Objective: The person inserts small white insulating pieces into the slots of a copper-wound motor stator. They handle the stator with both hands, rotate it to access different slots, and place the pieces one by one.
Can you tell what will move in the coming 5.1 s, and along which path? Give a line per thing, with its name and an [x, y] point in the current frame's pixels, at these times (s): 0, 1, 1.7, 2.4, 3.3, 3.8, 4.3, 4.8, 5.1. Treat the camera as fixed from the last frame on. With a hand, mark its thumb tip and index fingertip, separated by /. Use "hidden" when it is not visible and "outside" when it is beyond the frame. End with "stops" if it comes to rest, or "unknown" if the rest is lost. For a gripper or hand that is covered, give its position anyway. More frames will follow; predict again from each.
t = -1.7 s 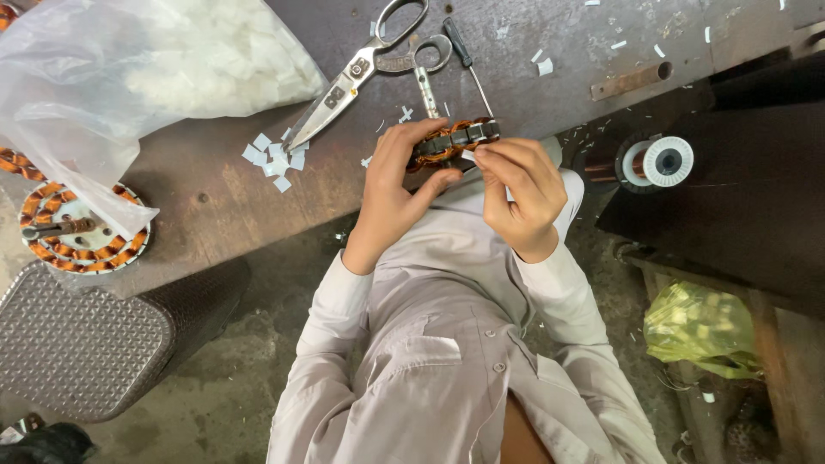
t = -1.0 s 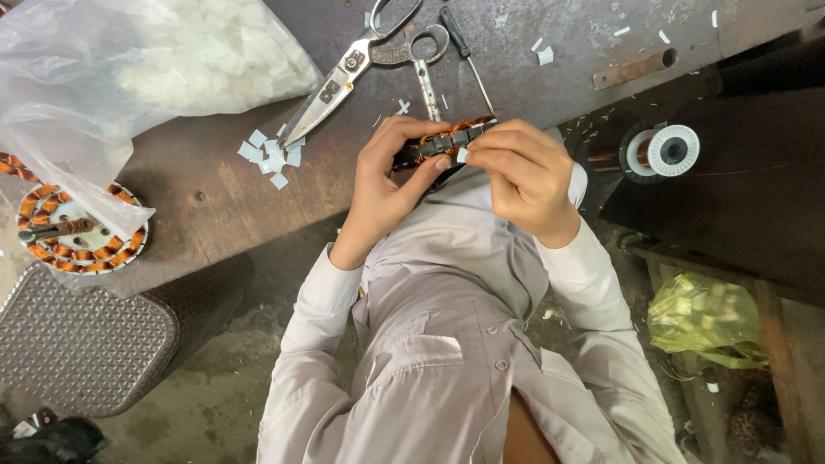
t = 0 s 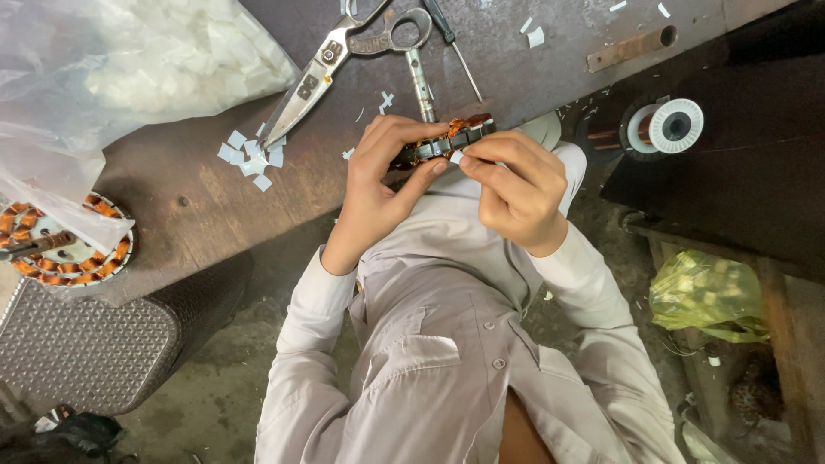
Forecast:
copper-wound motor stator: [442, 142] [459, 139] [467, 137] [469, 138] [454, 144] [440, 155] [443, 153] [441, 132] [459, 130]
small white insulating piece: [456, 157] [476, 155] [476, 151] [478, 146] [461, 153] [447, 169] hidden hidden hidden
left hand: [446, 166]/[440, 130] [459, 162]/[454, 127] [467, 161]/[464, 125] [471, 153]/[466, 123] [473, 170]/[449, 128] [465, 183]/[438, 160] [464, 176]/[445, 145] [439, 145]/[414, 108] [447, 140]/[439, 103]
right hand: [477, 160]/[470, 161] [494, 158]/[490, 157] [489, 167]/[484, 158] [484, 166]/[478, 158] [477, 153]/[485, 138] [444, 193]/[467, 142] [429, 191]/[459, 122] [448, 148]/[474, 94] [474, 138]/[484, 128]

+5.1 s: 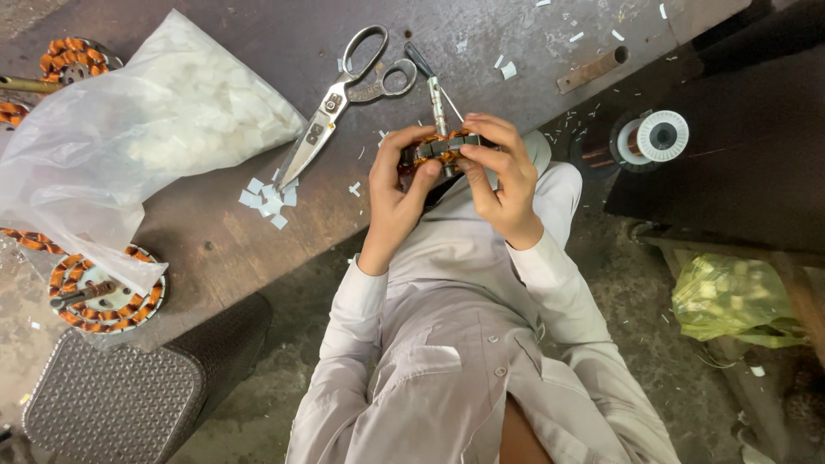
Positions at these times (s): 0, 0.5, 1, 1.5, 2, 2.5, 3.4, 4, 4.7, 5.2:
copper-wound motor stator: [446, 151] [446, 143] [438, 133] [430, 125] [418, 123] [420, 122] [425, 120] [425, 120] [438, 121] [457, 132]
small white insulating piece: hidden hidden hidden hidden [248, 221] [256, 231] [271, 264] [408, 176] [440, 95] [466, 124]
left hand: [437, 161]/[427, 129] [440, 152]/[427, 129] [426, 144]/[414, 120] [283, 196]/[273, 185] [272, 229]/[250, 216] [262, 235]/[247, 226] [285, 275]/[275, 263] [407, 183]/[387, 159] [427, 118]/[421, 88] [451, 135]/[445, 98]
right hand: [460, 157]/[467, 147] [460, 146]/[463, 144] [441, 145]/[449, 137] [427, 114]/[434, 101] [403, 143]/[398, 127] [400, 170]/[391, 162] [370, 223]/[359, 216] [424, 176]/[420, 162] [468, 111]/[449, 92] [488, 131]/[478, 124]

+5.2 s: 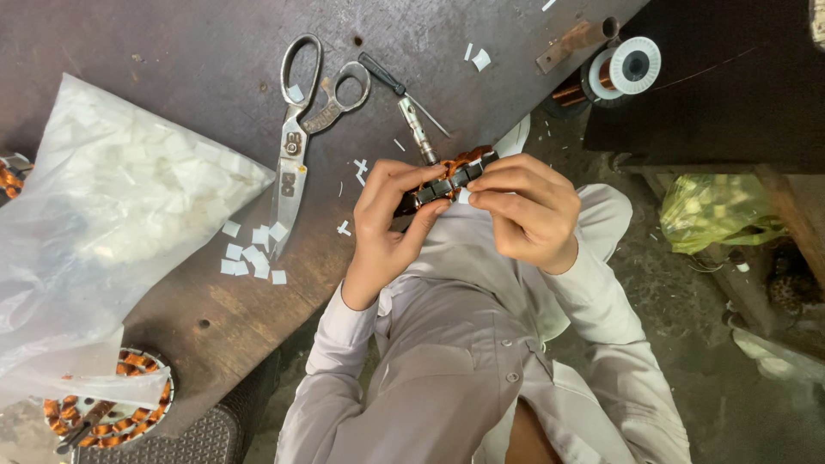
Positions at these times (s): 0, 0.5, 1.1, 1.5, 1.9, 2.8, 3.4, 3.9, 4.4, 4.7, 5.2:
copper-wound motor stator: [446, 182] [454, 184] [459, 186] [458, 201] [457, 203] [394, 185] [401, 189] [401, 186] [472, 210] [482, 219] [481, 217]
small white insulating piece: [464, 196] [466, 202] [474, 197] [474, 212] [466, 224] hidden hidden hidden hidden hidden hidden
small white insulating piece: [278, 277] [278, 277] [278, 277] [278, 277] [278, 277] [297, 299] [377, 253] [414, 198] [484, 203] stops
left hand: [447, 202]/[435, 168] [455, 208]/[442, 177] [465, 212]/[455, 178] [485, 219]/[451, 192] [483, 234]/[449, 218] [317, 312]/[304, 303] [366, 240]/[366, 218] [378, 183]/[352, 154] [459, 209]/[447, 182] [456, 217]/[457, 183] [462, 216]/[457, 188]
right hand: [485, 190]/[477, 194] [487, 205]/[476, 204] [483, 201]/[470, 200] [472, 248]/[486, 170] [463, 261]/[474, 198] [374, 173]/[376, 133] [398, 254]/[370, 263] [421, 202]/[426, 202] [507, 203]/[501, 208] stops

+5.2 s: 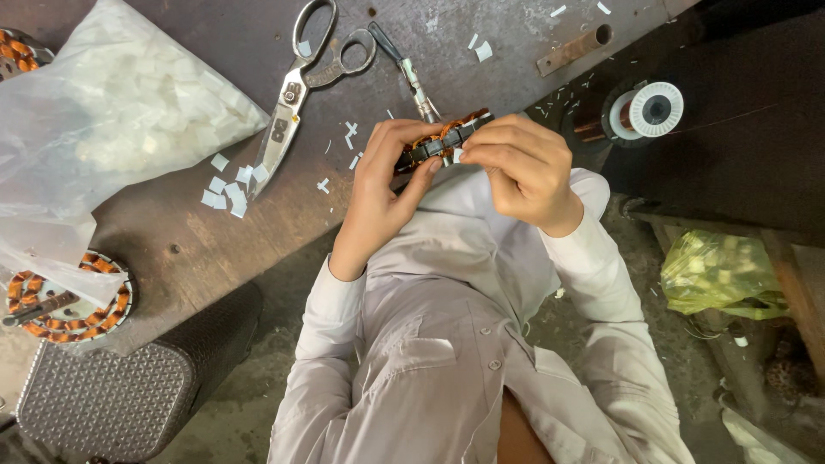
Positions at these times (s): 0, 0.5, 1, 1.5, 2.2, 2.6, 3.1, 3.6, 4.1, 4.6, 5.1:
copper-wound motor stator: [443, 142] [458, 139] [458, 138] [459, 139] [458, 140] [460, 140] [462, 139] [464, 137] [468, 139] stops
small white insulating piece: [458, 155] [464, 151] [466, 147] [474, 152] [475, 150] [483, 153] [482, 157] [475, 154] [484, 155] [483, 159] [475, 151]
left hand: [438, 162]/[435, 129] [453, 161]/[451, 125] [456, 159]/[453, 122] [457, 163]/[454, 125] [460, 162]/[455, 126] [462, 164]/[459, 128] stops
right hand: [485, 150]/[473, 154] [475, 156]/[472, 155] [489, 158]/[474, 154] [500, 154]/[489, 152] [485, 145]/[491, 148] [491, 145]/[500, 148] [489, 152]/[497, 156] [493, 155]/[489, 160] [507, 155]/[497, 154] [489, 156]/[493, 160] [481, 170]/[478, 165]

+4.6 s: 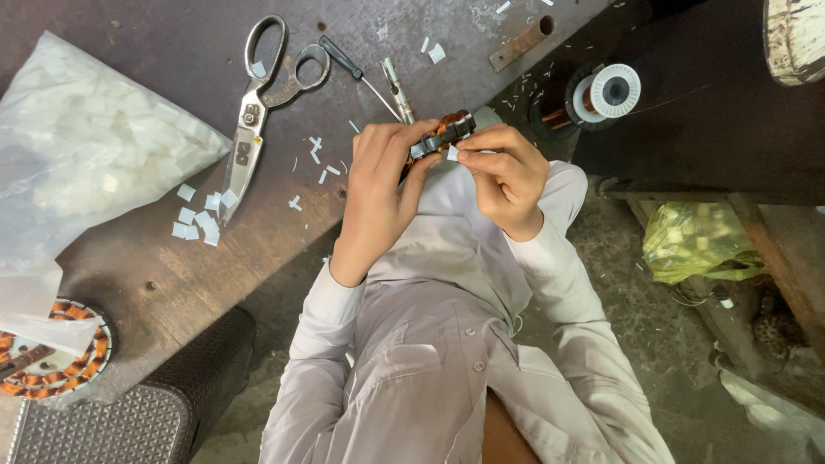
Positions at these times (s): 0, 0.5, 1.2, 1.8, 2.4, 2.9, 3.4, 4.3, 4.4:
copper-wound motor stator: [437, 139] [433, 138] [431, 154] [429, 168] [426, 147] [425, 134] [430, 137] [396, 136] [392, 133]
left hand: [437, 159]/[431, 123] [433, 158]/[429, 121] [439, 176]/[435, 138] [442, 193]/[424, 178] [441, 188]/[418, 152] [430, 147]/[414, 123] [442, 157]/[429, 126] [390, 149]/[366, 150] [387, 150]/[368, 153]
right hand: [461, 149]/[464, 153] [454, 164]/[450, 159] [448, 174]/[443, 166] [428, 213]/[440, 162] [417, 218]/[432, 132] [408, 184]/[430, 109] [413, 189]/[444, 113] [395, 161]/[408, 136] [395, 157]/[404, 134]

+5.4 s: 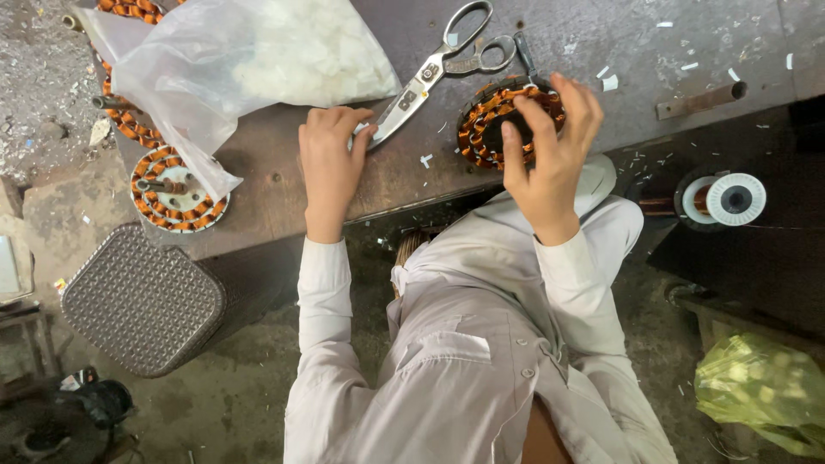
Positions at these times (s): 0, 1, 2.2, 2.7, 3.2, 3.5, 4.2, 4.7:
copper-wound motor stator: [509, 124] [514, 126] [546, 149] [554, 151] [550, 151] [551, 152] [555, 149] [562, 156]
small white insulating piece: hidden [533, 105] [563, 161] [562, 159] [568, 160] [567, 160] [567, 155] [568, 169]
left hand: [369, 131]/[365, 118] [474, 110]/[462, 71] [541, 165]/[544, 132] [549, 169]/[553, 134] [557, 168]/[560, 134] [558, 169]/[561, 135] [556, 164]/[561, 132] [568, 184]/[564, 141]
right hand: [508, 125]/[518, 101] [541, 104]/[545, 89] [580, 170]/[575, 160] [568, 172]/[568, 164] [582, 175]/[575, 163] [578, 179]/[574, 166] [566, 179]/[568, 160] [579, 184]/[570, 168]

